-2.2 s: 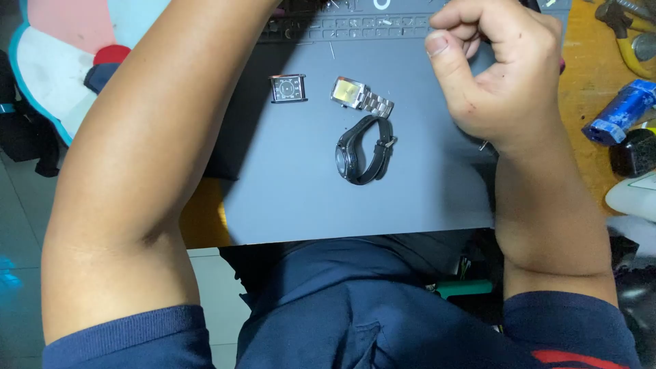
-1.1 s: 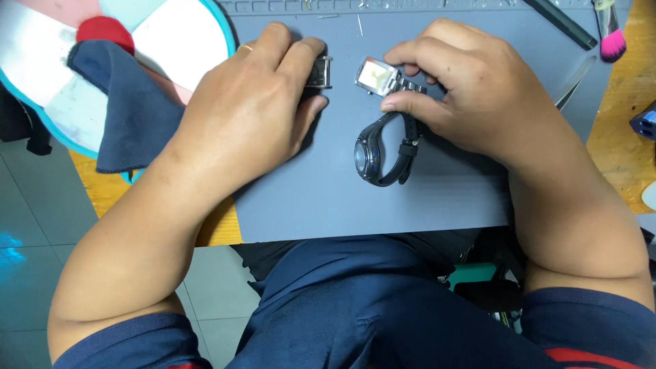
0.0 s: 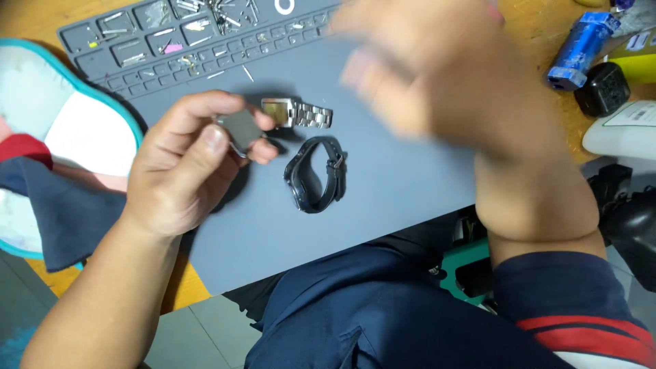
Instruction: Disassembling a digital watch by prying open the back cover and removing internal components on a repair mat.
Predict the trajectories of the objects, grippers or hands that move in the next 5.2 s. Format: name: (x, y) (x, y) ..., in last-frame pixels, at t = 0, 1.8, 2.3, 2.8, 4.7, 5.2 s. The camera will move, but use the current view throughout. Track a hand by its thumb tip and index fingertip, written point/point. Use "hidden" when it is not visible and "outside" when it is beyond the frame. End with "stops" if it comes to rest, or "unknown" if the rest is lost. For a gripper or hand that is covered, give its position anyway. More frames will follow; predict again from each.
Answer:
rectangular silver watch case without strap: (241, 130) (214, 145) (205, 128) (233, 112) hidden hidden
silver watch with amber face and metal band: (294, 114) (294, 114) (294, 114) (294, 114) (259, 128) (185, 140)
black round wristwatch: (315, 174) (315, 174) (315, 174) (315, 174) (277, 232) (217, 207)
black precision screwdriver handle: hidden (407, 22) outside outside (375, 26) (361, 80)
left hand: (220, 139)/(239, 109) (191, 128)/(230, 117) (176, 113)/(217, 98) (203, 111)/(241, 86) (308, 222)/(270, 147) (248, 214)/(194, 168)
right hand: (358, 66)/(341, 23) (447, 25)/outside unknown

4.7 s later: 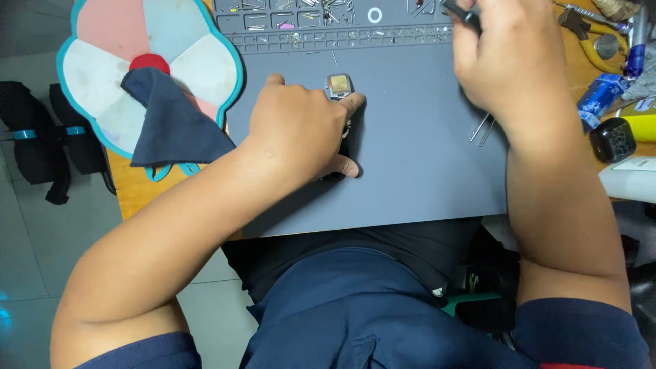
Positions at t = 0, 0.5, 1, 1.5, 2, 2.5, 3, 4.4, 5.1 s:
rectangular silver watch case without strap: hidden hidden (339, 96) (325, 99) (330, 102) (340, 87) (350, 91) (328, 89) (328, 98)
silver watch with amber face and metal band: (340, 89) (283, 83) (285, 61) stops
black round wristwatch: (336, 172) (295, 139) (276, 97) stops
black precision screwdriver handle: (462, 14) (442, 52) (423, 101) (401, 94) (387, 104) (408, 114) (420, 85) (375, 124) (371, 116)
small metal screwdriver bit: hidden (416, 40) (374, 94) (366, 86) (367, 97) (373, 105) (388, 75) (349, 114) (353, 113)
left hand: (359, 176)/(343, 109) (312, 157)/(279, 110) (371, 100)/(365, 84) (358, 94)/(354, 87) (362, 98)/(361, 92) (353, 91)/(366, 70) (335, 75)/(373, 72) (317, 65)/(357, 68) (327, 75)/(359, 86)
right hand: (468, 19)/(472, 12) (429, 45)/(419, 20) (382, 97)/(388, 70) (393, 98)/(382, 82) (382, 111)/(372, 96) (399, 120)/(391, 103) (418, 89)/(405, 70) (407, 126)/(373, 106) (399, 118)/(373, 109)

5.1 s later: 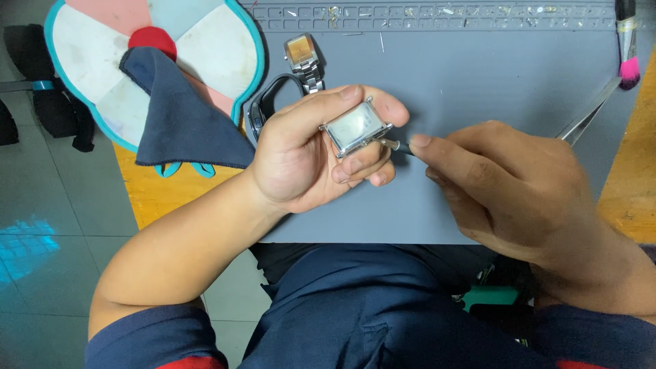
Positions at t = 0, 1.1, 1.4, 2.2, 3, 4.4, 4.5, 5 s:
rectangular silver watch case without strap: (356, 127) (358, 117) (357, 120) (345, 123) (330, 122) (348, 107) (349, 108) (346, 115)
black precision screwdriver handle: (410, 150) (397, 154) (395, 152) (382, 152) (374, 151) (383, 150) stops
small metal screwdriver bit: (387, 142) (376, 150) (376, 148) (366, 146) (359, 145) (366, 143) stops
left hand: (358, 93)/(401, 117) (344, 80)/(387, 97) (344, 84)/(377, 96) (324, 92)/(360, 102) (300, 95)/(344, 97) (326, 71)/(378, 88) (324, 68)/(378, 87) (326, 77)/(367, 94)
right hand: (447, 156)/(416, 145) (440, 159)/(407, 155) (446, 158)/(406, 154) (437, 155)/(393, 158) (414, 164)/(384, 156) (426, 165)/(394, 153) (431, 161)/(394, 153) (429, 156)/(394, 154)

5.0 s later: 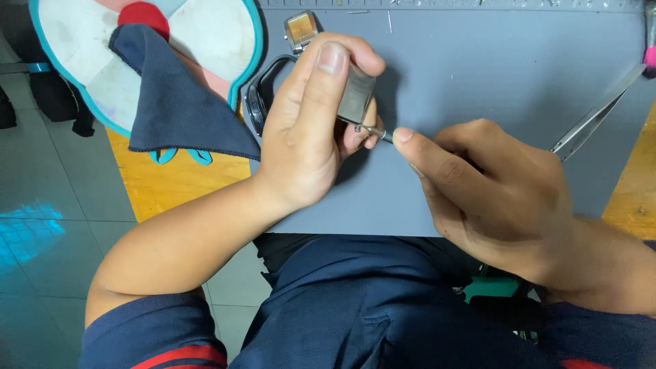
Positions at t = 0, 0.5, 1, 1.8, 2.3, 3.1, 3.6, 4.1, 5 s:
rectangular silver watch case without strap: (355, 96) (342, 108) (340, 107) (354, 99) (355, 106) (368, 91) (369, 96) (387, 113) (392, 116)
black precision screwdriver handle: (390, 136) (381, 138) (381, 136) (394, 135) (391, 135) (409, 133) (411, 139) (425, 146) (422, 146)
small metal screwdriver bit: (374, 130) (367, 132) (368, 130) (376, 127) (374, 127) (389, 124) (389, 131) (405, 142) (410, 143)
left hand: (334, 51)/(378, 73) (313, 82)/(345, 78) (307, 82)/(344, 76) (340, 51)/(392, 80) (331, 63)/(376, 82) (372, 93)/(395, 79) (372, 101)/(395, 85) (393, 119)/(402, 46) (398, 123)/(416, 71)
right hand: (441, 145)/(405, 141) (426, 157)/(395, 146) (420, 146)/(394, 144) (444, 148)/(410, 139) (455, 147)/(407, 141) (454, 146)/(426, 130) (448, 151)/(428, 136) (415, 139)/(420, 95) (412, 140)/(412, 98)

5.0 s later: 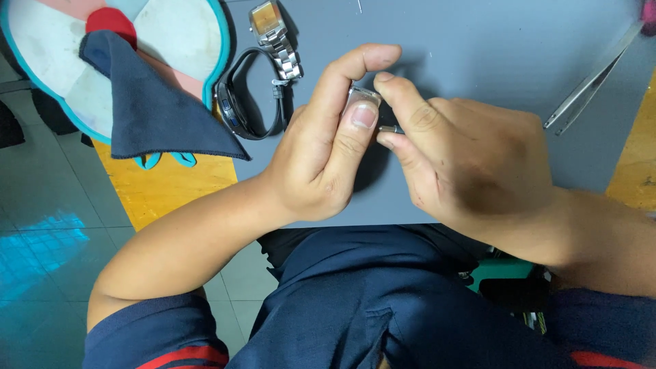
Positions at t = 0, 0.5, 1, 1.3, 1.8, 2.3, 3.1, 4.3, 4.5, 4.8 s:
rectangular silver watch case without strap: (362, 101) (360, 102) (354, 95) (346, 92) (357, 98) (361, 99) (360, 97) (339, 104) (343, 107) (347, 111)
black precision screwdriver handle: (400, 130) (400, 128) (422, 131) (404, 120) (387, 118) (388, 122) (384, 123) (401, 113) (394, 117) (392, 119)
small metal screwdriver bit: (386, 128) (387, 127) (387, 125) (386, 107) (375, 114) (376, 118) (377, 120) (382, 105) (379, 112) (378, 114)
left hand: (367, 108)/(384, 50) (364, 108)/(382, 50) (353, 101)/(382, 47) (335, 68)/(397, 42) (345, 76)/(404, 50) (354, 90)/(390, 72) (357, 100)/(387, 91) (344, 66)/(388, 86) (345, 70)/(387, 90) (343, 69)/(385, 94)
right hand: (389, 124)/(385, 80) (393, 126)/(385, 75) (394, 133)/(402, 94) (430, 114)/(392, 92) (407, 124)/(395, 107) (416, 127)/(392, 107) (431, 118)/(390, 115) (427, 126)/(412, 112) (424, 133)/(409, 115) (419, 140)/(408, 114)

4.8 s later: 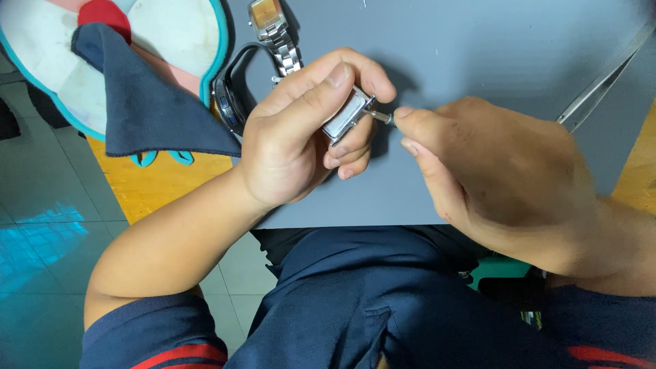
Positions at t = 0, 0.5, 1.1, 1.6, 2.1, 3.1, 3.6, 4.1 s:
rectangular silver watch case without strap: (347, 115) (359, 116) (366, 111) (350, 123) (352, 123) (362, 126) (362, 130) (348, 122)
left hand: (344, 72)/(387, 98) (347, 87)/(384, 94) (356, 92)/(384, 110) (342, 71)/(390, 110) (346, 71)/(392, 108) (350, 88)/(386, 108) (350, 93)/(383, 115) (340, 84)/(389, 105)
right hand: (421, 143)/(410, 116) (431, 143)/(404, 116) (419, 137)/(403, 117) (426, 147)/(402, 115) (417, 151)/(398, 130) (430, 132)/(403, 122) (419, 135)/(401, 124) (413, 138)/(394, 116)

